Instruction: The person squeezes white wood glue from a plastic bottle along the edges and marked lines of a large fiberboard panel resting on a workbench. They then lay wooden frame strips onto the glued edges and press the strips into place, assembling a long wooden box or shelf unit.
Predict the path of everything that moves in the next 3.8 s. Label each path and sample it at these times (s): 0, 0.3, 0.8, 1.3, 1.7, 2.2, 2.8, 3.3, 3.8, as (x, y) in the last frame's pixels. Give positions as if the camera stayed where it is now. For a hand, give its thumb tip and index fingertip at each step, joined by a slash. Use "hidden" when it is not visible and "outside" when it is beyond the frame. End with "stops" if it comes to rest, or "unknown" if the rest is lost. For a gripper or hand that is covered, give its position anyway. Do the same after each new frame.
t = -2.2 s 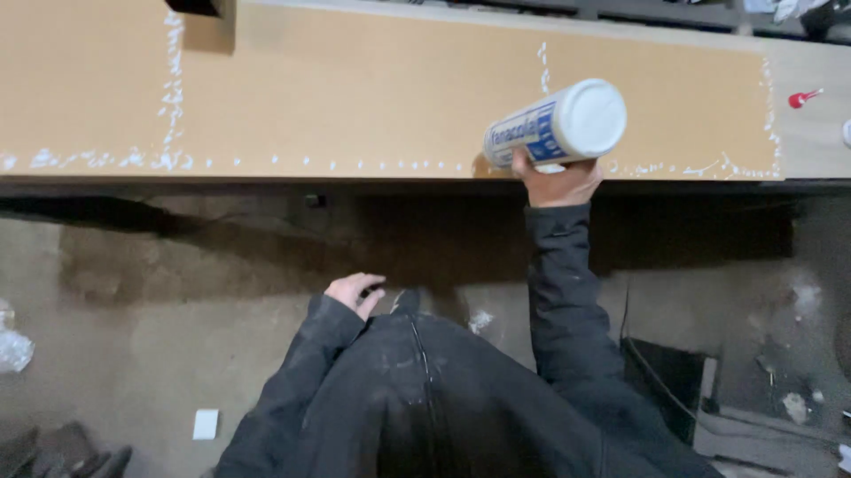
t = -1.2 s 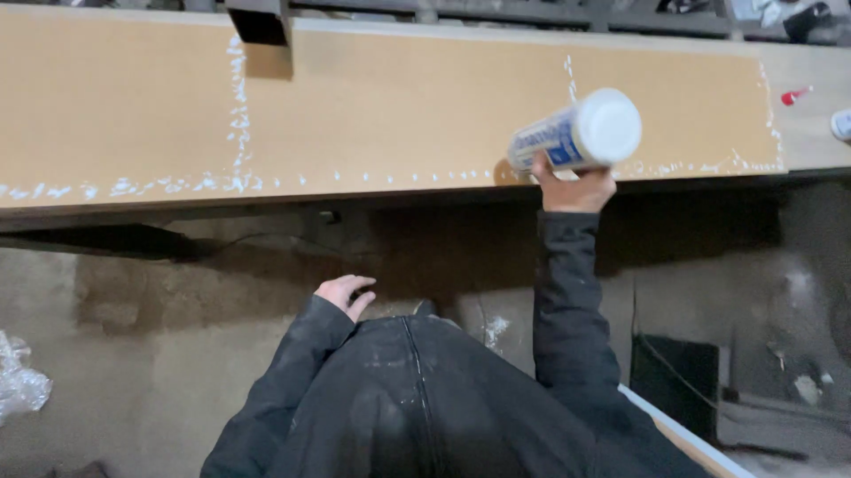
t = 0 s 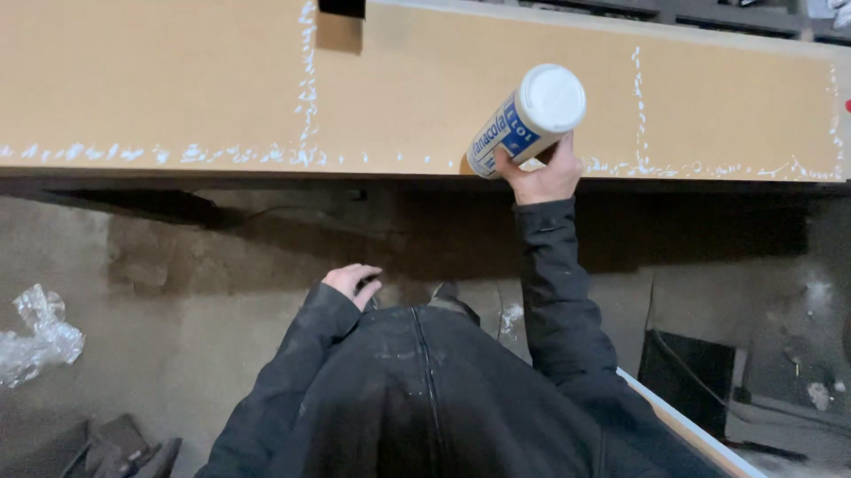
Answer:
white glue bottle with blue Fanacola label: (525, 122) (547, 139) (550, 128) (549, 121) (521, 129) (522, 133) (486, 123) (489, 126) (474, 113)
right hand: (506, 153)/(549, 124) (521, 152)/(554, 117) (496, 149)/(540, 119) (505, 149)/(553, 121) (481, 152)/(517, 121) (501, 151)/(520, 119) (455, 150)/(498, 105) (452, 153)/(482, 108) (430, 156)/(467, 110)

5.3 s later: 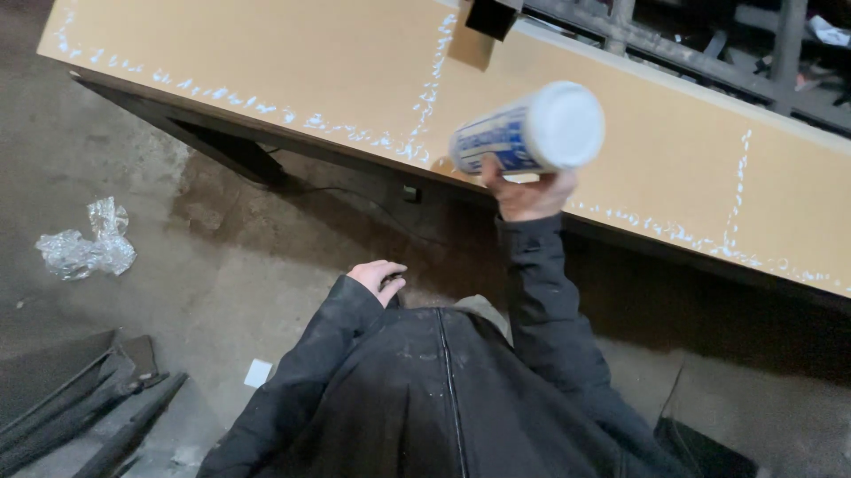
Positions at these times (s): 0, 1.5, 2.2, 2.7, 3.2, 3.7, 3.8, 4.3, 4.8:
white glue bottle with blue Fanacola label: (527, 133) (750, 190) (788, 259) (753, 221) (720, 212) (737, 237) (686, 208) (700, 222) (692, 215)
left hand: (401, 276)/(402, 262) (460, 314)/(461, 302) (462, 305)/(465, 293) (469, 311)/(470, 296) (470, 312)/(470, 297) (467, 315)/(468, 302) (467, 312)/(469, 299) (470, 312)/(471, 299) (475, 311)/(476, 298)
right hand: (488, 153)/(529, 121) (712, 196)/(789, 208) (709, 248)/(743, 233) (632, 224)/(703, 208) (651, 218)/(689, 196) (616, 232)/(678, 211) (625, 234)/(686, 213) (651, 248)/(738, 229) (650, 241)/(727, 226)

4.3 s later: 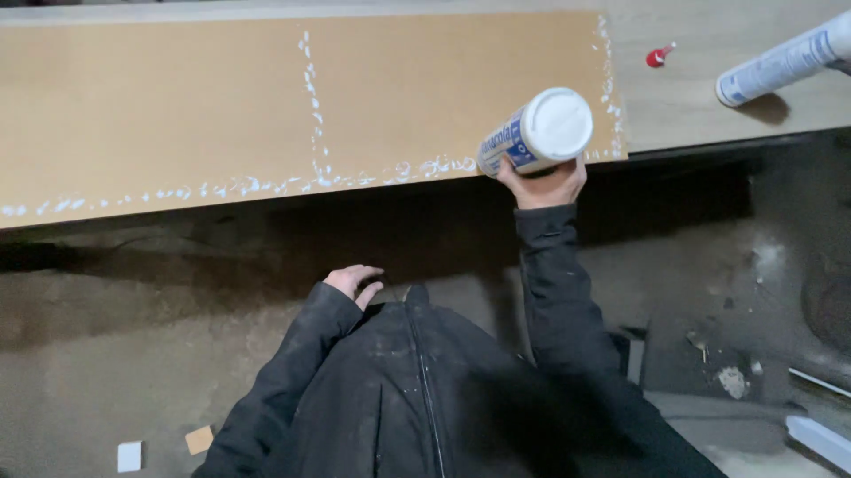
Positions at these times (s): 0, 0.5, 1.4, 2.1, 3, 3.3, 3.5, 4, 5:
white glue bottle with blue Fanacola label: (535, 135) (528, 129) (581, 135) (589, 144) (687, 131) (693, 103) (700, 106) (661, 175) hidden
left hand: (380, 281)/(381, 267) (384, 279)/(384, 265) (382, 280)/(383, 266) (387, 275)/(388, 261) (390, 277)/(389, 263) (403, 280)/(400, 266) (398, 279)/(395, 264) (232, 270)/(221, 265) (73, 226)/(63, 211)
right hand: (519, 167)/(582, 128) (514, 162)/(579, 124) (562, 155)/(635, 127) (568, 162)/(629, 140) (657, 121)/(666, 110) (652, 126)/(657, 109) (658, 132)/(661, 111) (493, 197)/(506, 175) (454, 179)/(450, 147)

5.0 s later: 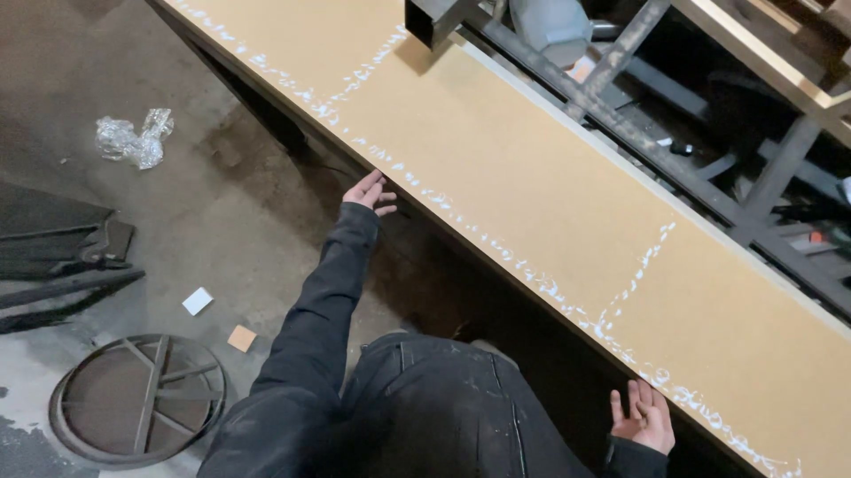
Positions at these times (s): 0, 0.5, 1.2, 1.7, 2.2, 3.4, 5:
left hand: (378, 184)/(379, 171) (376, 187)/(371, 177) (411, 186)/(388, 185) (275, 105)/(271, 101) (203, 18)/outside (215, 29)/(199, 8) unknown
right hand: (644, 406)/(653, 379) (583, 358)/(602, 344) (624, 157)/(644, 143) (606, 150)/(623, 146) (634, 164)/(656, 161) (625, 174)/(653, 168) (716, 63)/(789, 24)

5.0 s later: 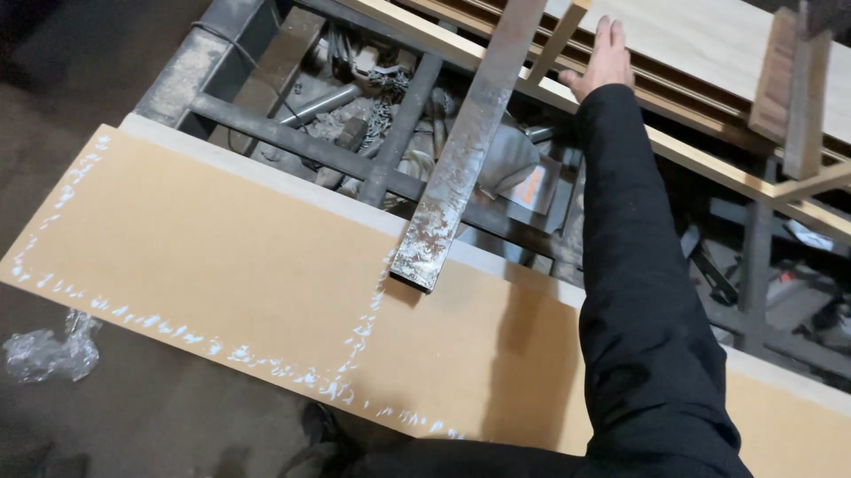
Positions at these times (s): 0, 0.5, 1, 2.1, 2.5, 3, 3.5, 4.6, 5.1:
long wooden frame with crosspieces: (672, 143) (669, 94) (669, 125) (675, 200) (659, 208) (672, 224) (672, 237) (690, 280) (692, 302)
right hand: (560, 78)/(607, 17) (564, 25)/outside (567, 95)/(579, 83) (595, 195)/(616, 179) (609, 194)/(612, 198) (619, 197)/(620, 207) (622, 214)/(622, 222) (647, 253)/(641, 259) (647, 275)/(642, 284)

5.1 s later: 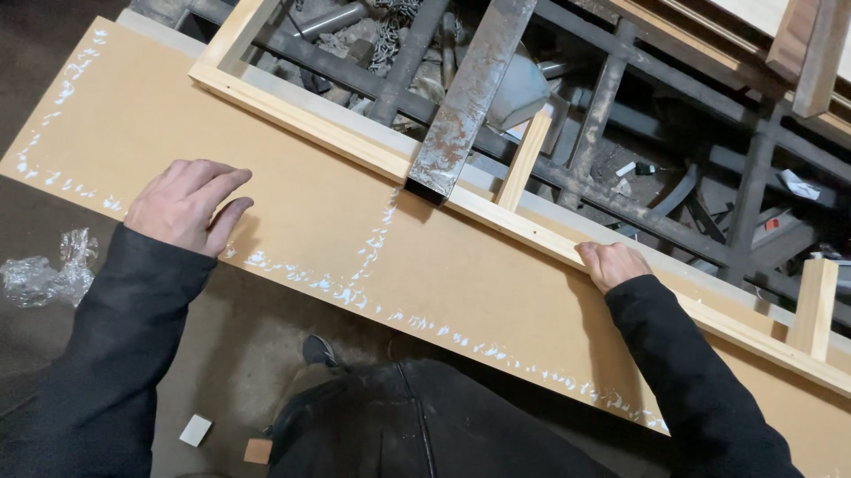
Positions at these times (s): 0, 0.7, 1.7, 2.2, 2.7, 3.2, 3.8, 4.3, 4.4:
long wooden frame with crosspieces: (618, 272) (611, 292) (619, 312) (615, 349) (609, 330) (613, 346) (570, 345) (566, 315) (567, 314)
left hand: (243, 203)/(240, 175) (318, 175)/(324, 143) (334, 184)/(328, 164) unknown
right hand: (586, 243)/(579, 251) (584, 265)/(579, 273) (591, 283)/(587, 291) (579, 321)/(579, 324) (584, 318)/(593, 328) (586, 327)/(594, 330) (556, 353)/(585, 323) (553, 322)/(576, 294) (553, 319)/(576, 294)

